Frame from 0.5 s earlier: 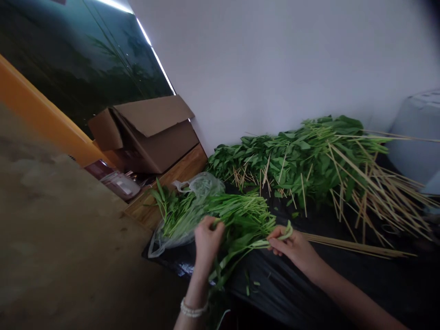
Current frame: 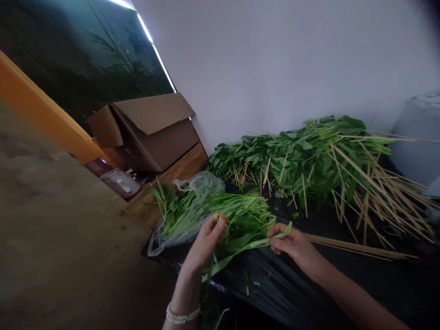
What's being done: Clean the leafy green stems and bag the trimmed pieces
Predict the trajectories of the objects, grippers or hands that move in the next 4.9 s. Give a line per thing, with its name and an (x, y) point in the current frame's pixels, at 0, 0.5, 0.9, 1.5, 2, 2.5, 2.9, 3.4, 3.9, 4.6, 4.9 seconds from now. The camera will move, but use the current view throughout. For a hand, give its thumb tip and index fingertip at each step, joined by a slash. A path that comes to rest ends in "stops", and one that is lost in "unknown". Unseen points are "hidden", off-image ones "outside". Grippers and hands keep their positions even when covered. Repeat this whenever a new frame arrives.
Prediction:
leafy green stems: (242, 246) (254, 242) (256, 243) (222, 242) (208, 222) (252, 242) (244, 252) (240, 258) (244, 249) (225, 197) (235, 204)
left hand: (228, 220)/(229, 225) (264, 246)/(265, 248) (255, 247)/(256, 256) (200, 214)/(203, 222) (214, 220)/(214, 226) (269, 250)/(265, 249) (263, 258)/(259, 260) (253, 260)/(253, 265) (260, 250)/(261, 261) (245, 191)/(240, 189) (260, 207)/(251, 188)
right hand: (268, 240)/(268, 238) (267, 238)/(269, 241) (265, 238)/(266, 242) (270, 234)/(273, 237) (266, 243)/(269, 244) (265, 246)/(267, 246) (269, 255)/(263, 255) (265, 259)/(261, 258) (266, 249)/(264, 260) (264, 246)/(265, 257) (265, 244)/(263, 254)

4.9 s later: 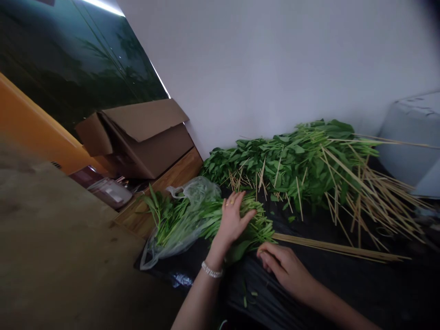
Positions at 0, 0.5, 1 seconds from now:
left hand: (256, 213)/(246, 194) (249, 306)/(252, 286) (258, 267)/(254, 252)
right hand: (262, 252)/(260, 262) (265, 244)/(261, 251) (258, 261)/(245, 254)

